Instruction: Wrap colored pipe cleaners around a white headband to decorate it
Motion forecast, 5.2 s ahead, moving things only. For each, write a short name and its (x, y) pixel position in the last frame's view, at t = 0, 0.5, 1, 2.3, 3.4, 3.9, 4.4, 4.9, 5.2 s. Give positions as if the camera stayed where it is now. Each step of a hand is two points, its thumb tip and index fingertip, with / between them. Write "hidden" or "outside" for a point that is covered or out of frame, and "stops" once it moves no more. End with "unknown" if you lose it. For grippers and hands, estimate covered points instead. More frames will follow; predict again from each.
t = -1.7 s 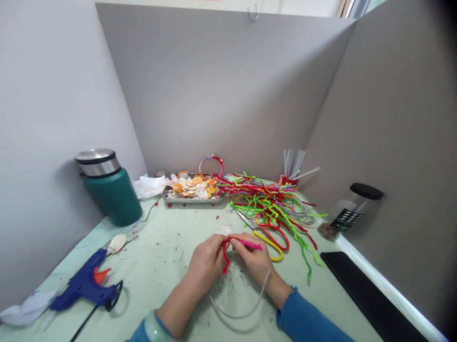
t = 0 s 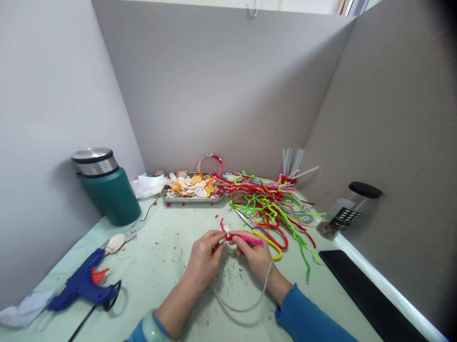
white headband partly wrapped in pink: (242, 273) (228, 266) (223, 262) (236, 278) (238, 276) (239, 279) (239, 279) (240, 283) (240, 277)
red pipe cleaner: (226, 234) (225, 233) (224, 234) (226, 260) (221, 243) (216, 238) (217, 236) stops
left hand: (223, 243)/(232, 235) (222, 234)/(224, 241) (222, 233)/(222, 237) (230, 242)/(229, 248) (227, 244)/(229, 254) (229, 243)/(226, 257) (228, 239)/(224, 256) (225, 242)/(223, 256) (227, 238)/(224, 247)
right hand: (235, 236)/(230, 233) (231, 240)/(227, 236) (229, 247)/(226, 249) (233, 240)/(230, 241) (232, 240)/(229, 243) (231, 243)/(227, 244) (232, 241)/(228, 242) (232, 244)/(227, 243) (233, 240)/(229, 239)

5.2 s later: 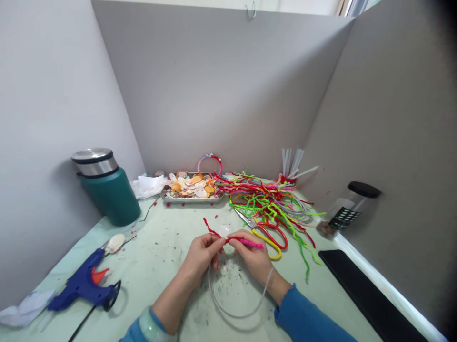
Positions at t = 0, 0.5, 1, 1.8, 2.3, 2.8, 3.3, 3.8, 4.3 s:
white headband partly wrapped in pink: (240, 276) (242, 270) (241, 274) (229, 269) (235, 271) (234, 271) (235, 276) (233, 277) (238, 275)
red pipe cleaner: (217, 235) (220, 230) (228, 238) (227, 233) (225, 247) (220, 238) stops
left hand: (227, 238)/(224, 247) (225, 243)/(230, 233) (225, 241)/(232, 238) (224, 236)/(227, 235) (222, 242)/(229, 234) (224, 239)/(229, 235) (227, 238)/(227, 247) (228, 236)/(222, 254) (224, 232)/(223, 252)
right hand: (232, 240)/(228, 239) (235, 234)/(232, 236) (233, 238)/(229, 238) (227, 248)/(223, 250) (227, 254)/(222, 253) (227, 251)/(227, 260) (232, 241)/(231, 242) stops

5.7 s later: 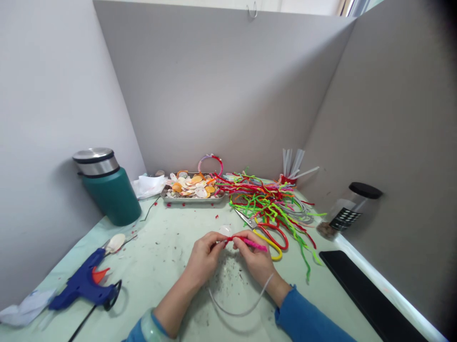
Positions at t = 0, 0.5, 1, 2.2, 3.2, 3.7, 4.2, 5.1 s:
red pipe cleaner: (228, 239) (227, 250) (227, 250) (222, 239) (229, 239) (228, 241) (227, 243) (228, 247)
left hand: (225, 242)/(231, 242) (230, 244)/(232, 249) (225, 248)/(228, 249) (227, 237)/(228, 254) (225, 245)/(232, 238) (225, 242)/(231, 237) (229, 244)/(231, 237) (226, 251)/(227, 252)

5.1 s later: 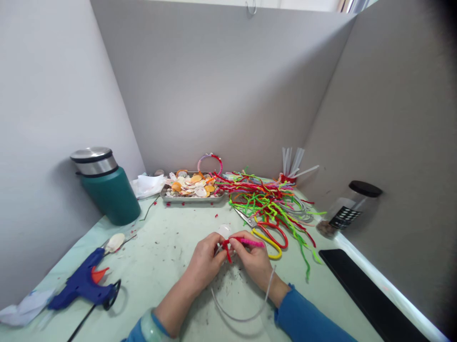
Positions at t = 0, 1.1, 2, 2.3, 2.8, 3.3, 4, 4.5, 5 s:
white headband partly wrapped in pink: (242, 278) (239, 277) (243, 268) (242, 270) (236, 272) (240, 272) (238, 274) (239, 277) (241, 277)
red pipe cleaner: (227, 246) (223, 242) (228, 235) (229, 237) (228, 238) (228, 239) stops
left hand: (225, 250)/(226, 251) (225, 237)/(229, 254) (225, 242)/(231, 235) (222, 244)/(232, 238) (221, 241)/(229, 236) (226, 241)/(226, 237) (227, 239)/(227, 249) (225, 249)/(226, 249) (226, 246)/(228, 248)
right hand: (233, 240)/(230, 242) (233, 239)/(230, 241) (239, 232)/(236, 237) (237, 235)/(234, 238) stops

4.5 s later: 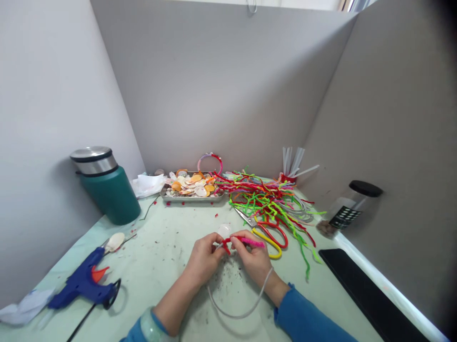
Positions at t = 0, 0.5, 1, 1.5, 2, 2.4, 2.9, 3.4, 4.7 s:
white headband partly wrapped in pink: (239, 276) (241, 276) (241, 272) (239, 273) (241, 269) (243, 267) (241, 267) (242, 271) (241, 273)
red pipe cleaner: (226, 244) (227, 242) (227, 239) (227, 240) (227, 236) (230, 235) (230, 236) stops
left hand: (225, 248)/(226, 249) (226, 246)/(228, 247) (228, 241)/(228, 251) (226, 236)/(224, 254) (224, 235)/(222, 239) (222, 243)/(229, 234) (223, 242)/(227, 236) (227, 243)/(230, 244) (225, 243)/(227, 243)

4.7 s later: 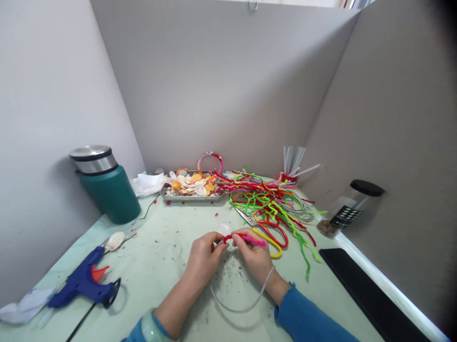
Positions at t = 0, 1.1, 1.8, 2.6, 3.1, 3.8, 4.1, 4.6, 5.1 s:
white headband partly wrapped in pink: (241, 273) (241, 273) (243, 270) (243, 272) (243, 279) (243, 276) (241, 276) (233, 273) (224, 266)
left hand: (225, 242)/(227, 242) (226, 239)/(226, 247) (226, 239)/(226, 241) (226, 240)/(227, 248) (224, 243)/(224, 248) (224, 242)/(223, 244) (224, 242)/(221, 245) (225, 239)/(223, 241) (218, 234)/(216, 237)
right hand: (236, 235)/(232, 237) (236, 236)/(232, 237) (237, 235)/(234, 236) (236, 236)/(233, 236) (236, 239)/(232, 238) (236, 238)/(231, 234) (235, 239)/(230, 235) (233, 239)/(229, 238) (260, 230)/(263, 225)

